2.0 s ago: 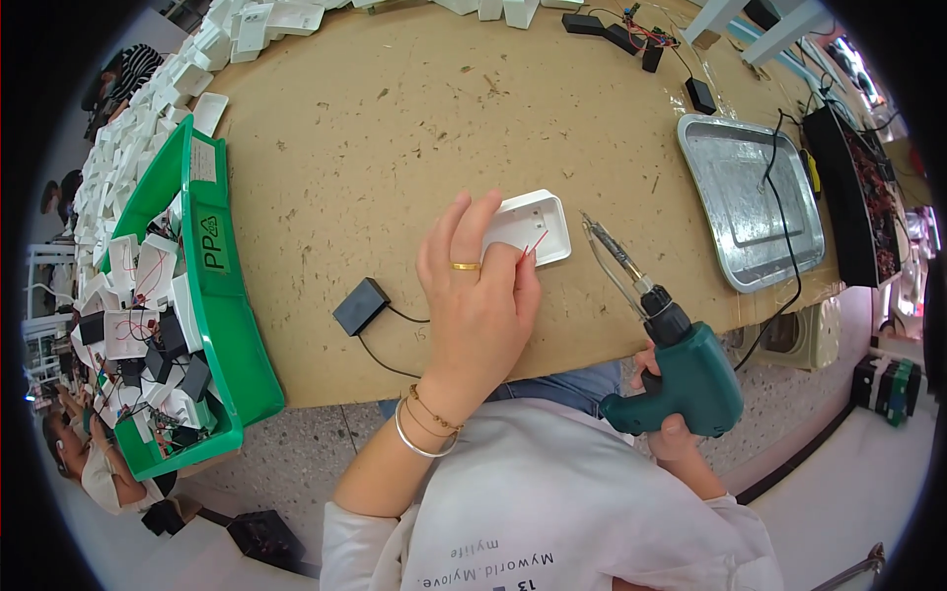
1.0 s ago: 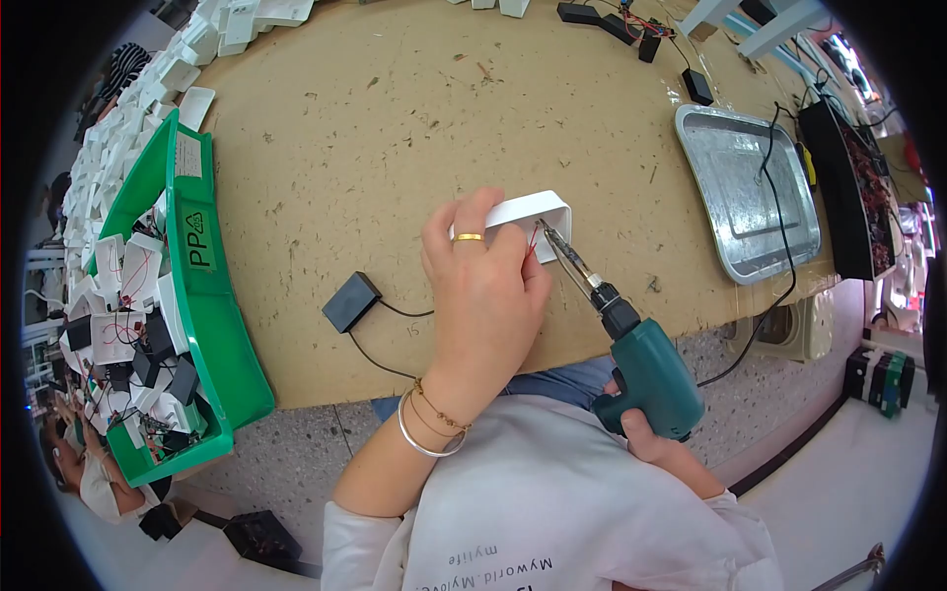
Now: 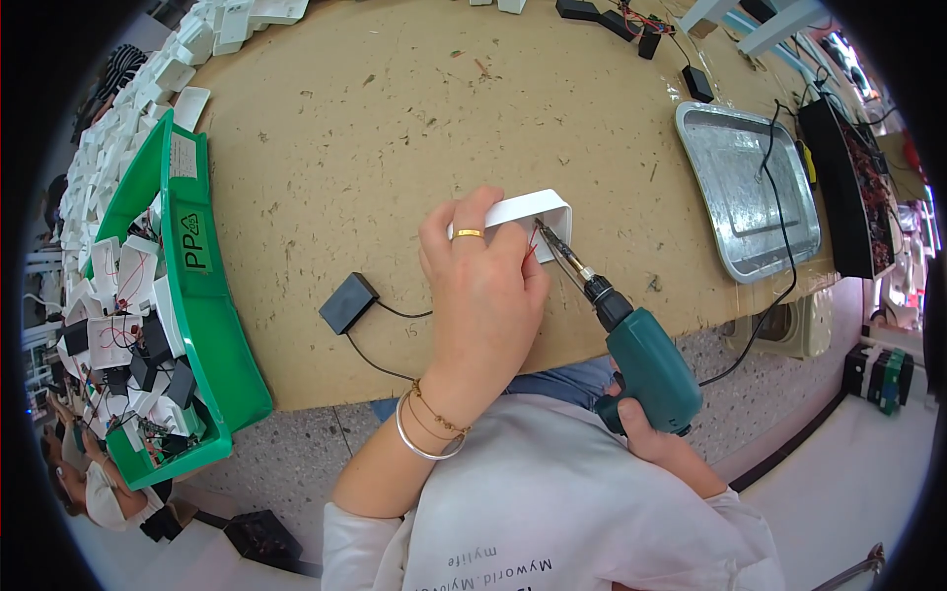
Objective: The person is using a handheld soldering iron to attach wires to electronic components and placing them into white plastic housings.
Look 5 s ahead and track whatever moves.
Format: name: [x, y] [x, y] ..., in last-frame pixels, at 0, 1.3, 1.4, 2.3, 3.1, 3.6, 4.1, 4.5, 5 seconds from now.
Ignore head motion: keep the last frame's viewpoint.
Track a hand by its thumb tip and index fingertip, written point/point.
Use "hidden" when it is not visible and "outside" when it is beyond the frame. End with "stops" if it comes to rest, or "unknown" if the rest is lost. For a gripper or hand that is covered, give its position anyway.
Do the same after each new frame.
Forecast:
green soldering gun: [647, 358] [649, 359] [650, 359] [649, 362] [655, 364] [647, 363] [647, 363] [648, 367] [659, 375]
right hand: [611, 403]/[619, 357] [615, 403]/[618, 365] [615, 403]/[618, 366] [617, 404]/[617, 378] [621, 404]/[625, 359] [613, 403]/[614, 384] [611, 402]/[616, 390] [610, 408]/[615, 390] [626, 409]/[625, 368]

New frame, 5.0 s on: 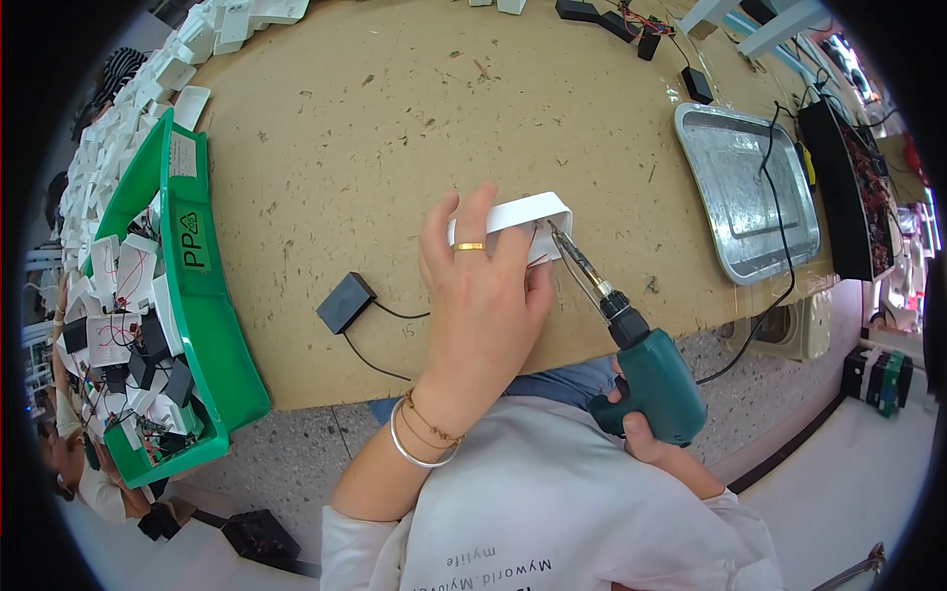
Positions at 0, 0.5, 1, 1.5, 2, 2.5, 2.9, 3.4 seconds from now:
green soldering gun: [657, 377] [665, 383] [667, 381] [673, 380] [683, 379] [675, 380] [653, 377] [645, 364]
white plastic housing: [513, 230] [507, 233] [500, 230] [479, 202] [490, 201] [521, 222] stops
left hand: [524, 267]/[517, 260] [514, 288]/[507, 278] [505, 297]/[495, 294] [518, 295]/[512, 283] [486, 206]/[472, 207] [525, 227]/[516, 228] [522, 236]/[515, 239] [524, 232]/[517, 239]
right hand: [624, 410]/[624, 370] [624, 419]/[621, 387] [636, 431]/[629, 363] [635, 437]/[625, 365] [645, 432]/[631, 359] [638, 433]/[632, 361] [619, 412]/[616, 388] [607, 402]/[610, 378]

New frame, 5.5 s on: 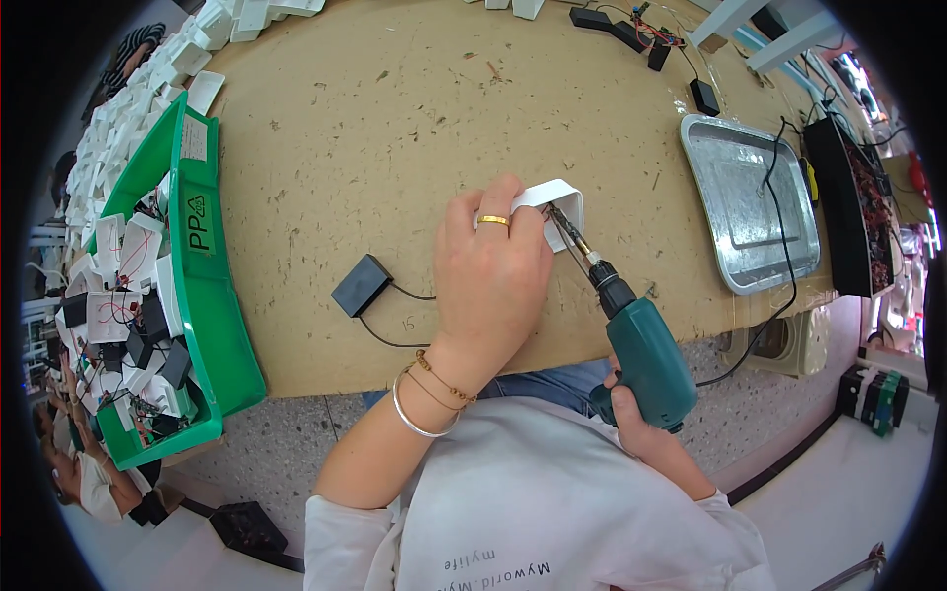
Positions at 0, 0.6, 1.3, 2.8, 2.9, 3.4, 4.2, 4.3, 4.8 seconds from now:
green soldering gun: [647, 352] [651, 359] [699, 317] [661, 326] [677, 317] [716, 312] [737, 312] [741, 308] [749, 302]
white plastic housing: [537, 219] [536, 220] [514, 224] hidden hidden hidden hidden hidden hidden
white plastic housing: hidden hidden hidden [280, 51] [292, 44] [529, 189] [519, 192] stops
black box module with wires: [658, 53] [658, 53] [658, 53] [658, 53] [658, 53] [658, 53] [461, 27] [411, 61] [391, 100]
black box module with wires: [704, 98] [704, 98] [704, 98] [704, 98] [704, 98] [704, 98] [484, 49] [474, 49] [474, 49]
left hand: [528, 235]/[523, 225] [528, 237]/[523, 227] [512, 271]/[508, 202] [289, 39]/[268, 27] [273, 53]/[276, 36] [515, 210]/[503, 174] [430, 41]/[434, 23] [366, 44]/[369, 31] [309, 199]/[333, 147]
right hand: [605, 391]/[610, 375] [609, 397]/[619, 356] [676, 369]/[648, 315] [647, 357]/[644, 330] [663, 357]/[635, 314] [723, 359]/[662, 310] [741, 362]/[687, 297] [742, 357]/[688, 292] [752, 342]/[707, 284]

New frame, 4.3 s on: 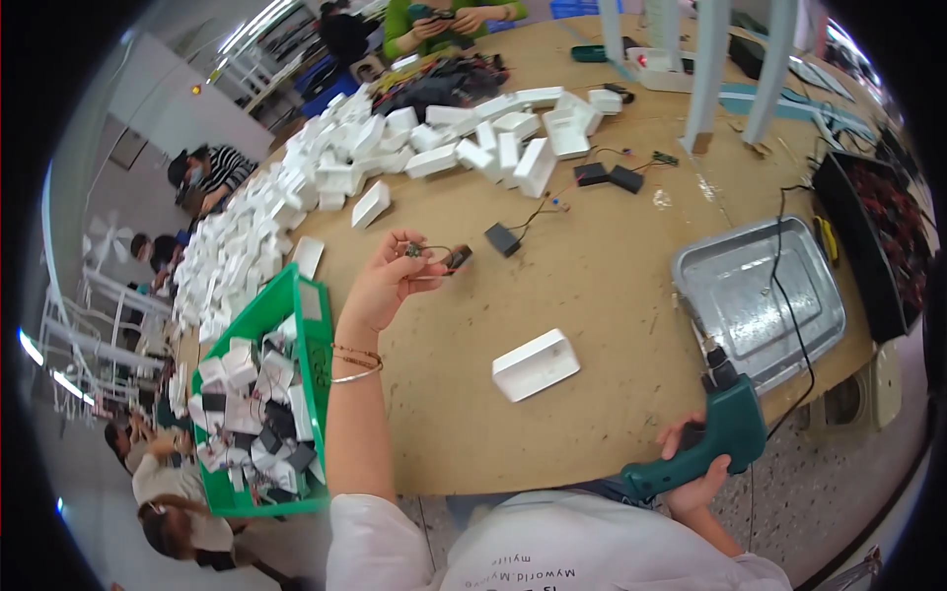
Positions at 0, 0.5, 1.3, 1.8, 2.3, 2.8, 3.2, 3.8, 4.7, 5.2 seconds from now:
green soldering gun: [732, 418] [737, 413] [735, 407] [734, 405] [688, 450] [659, 444] [655, 435] [657, 435] [663, 442] [663, 444]
black box module with wires: [457, 259] [448, 293] [401, 371] [444, 397] stops
left hand: [421, 255]/[421, 239] [401, 365]/[413, 334] [418, 396]/[412, 394] [532, 417]/[533, 407] [544, 378]/[533, 381] [545, 379]/[535, 378] [545, 380]/[536, 379] [545, 380]/[537, 380] [544, 379]/[537, 380] [544, 387]/[531, 387]
right hand: [730, 462]/[687, 413] [739, 448]/[701, 404] [740, 443]/[701, 399] [739, 447]/[695, 399] [680, 495]/[658, 442] [630, 485]/[632, 446] [628, 479]/[634, 442] [629, 476]/[633, 446] [634, 484]/[637, 443] [633, 487]/[639, 441]

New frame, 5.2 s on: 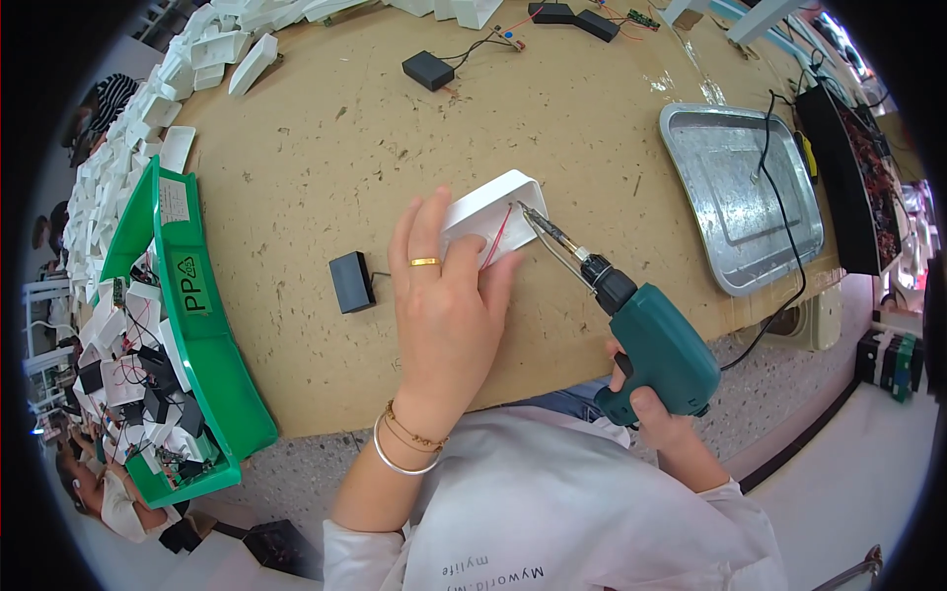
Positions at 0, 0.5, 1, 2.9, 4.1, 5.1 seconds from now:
green soldering gun: [658, 338] [659, 339] [663, 335] [684, 349] [692, 348] [697, 343]
white plastic housing: [493, 219] [484, 222] [497, 205] [497, 218] [503, 209] [521, 223]
left hand: [495, 259]/[477, 259] [484, 253]/[469, 254] [499, 236]/[482, 236] [509, 248]/[492, 244] [483, 212]/[467, 200] [510, 236]/[495, 227]
right hand: [630, 396]/[620, 332] [630, 397]/[617, 334] [636, 393]/[622, 329] [664, 413]/[633, 346] [672, 409]/[642, 344] [678, 405]/[644, 336]

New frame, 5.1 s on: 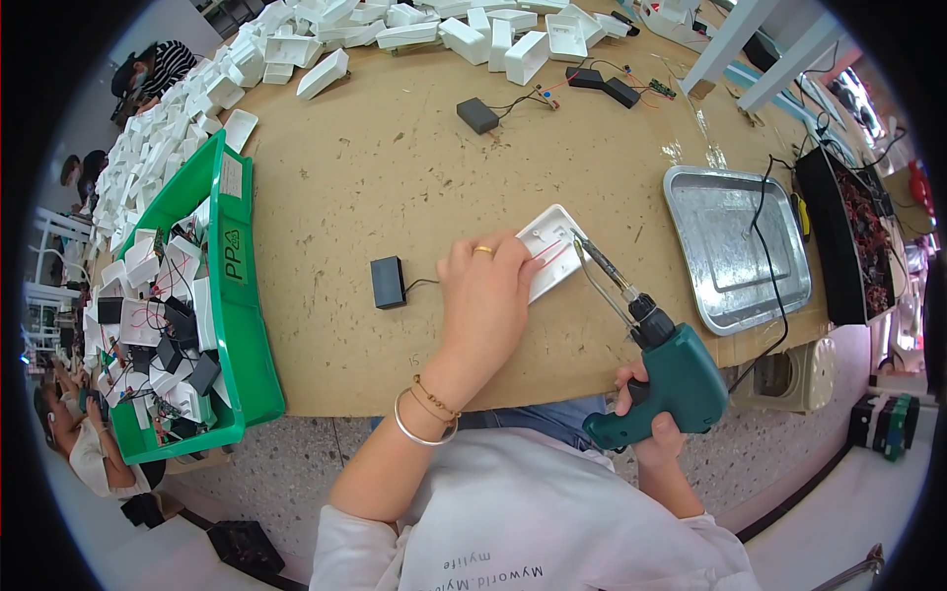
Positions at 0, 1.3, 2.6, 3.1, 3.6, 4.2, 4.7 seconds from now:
green soldering gun: [681, 369] [661, 370] [660, 359] [662, 359] [664, 363] [689, 372] [695, 356]
white plastic housing: [539, 254] [550, 254] [553, 256] [554, 256] [553, 255] [552, 252] [220, 186]
black box module with wires: [388, 282] [400, 277] [406, 275] [406, 275] [406, 275] [406, 275] [282, 292]
left hand: [528, 264]/[517, 255] [536, 273]/[536, 263] [543, 269]/[543, 260] [542, 270]/[544, 259] [538, 268]/[538, 264] [550, 280]/[541, 250] [243, 218]/[196, 188]
right hand: [661, 421]/[635, 364] [626, 413]/[630, 361] [627, 401]/[629, 368] [629, 400]/[630, 366] [633, 404]/[631, 364] [665, 413]/[649, 370] [682, 390]/[660, 357]

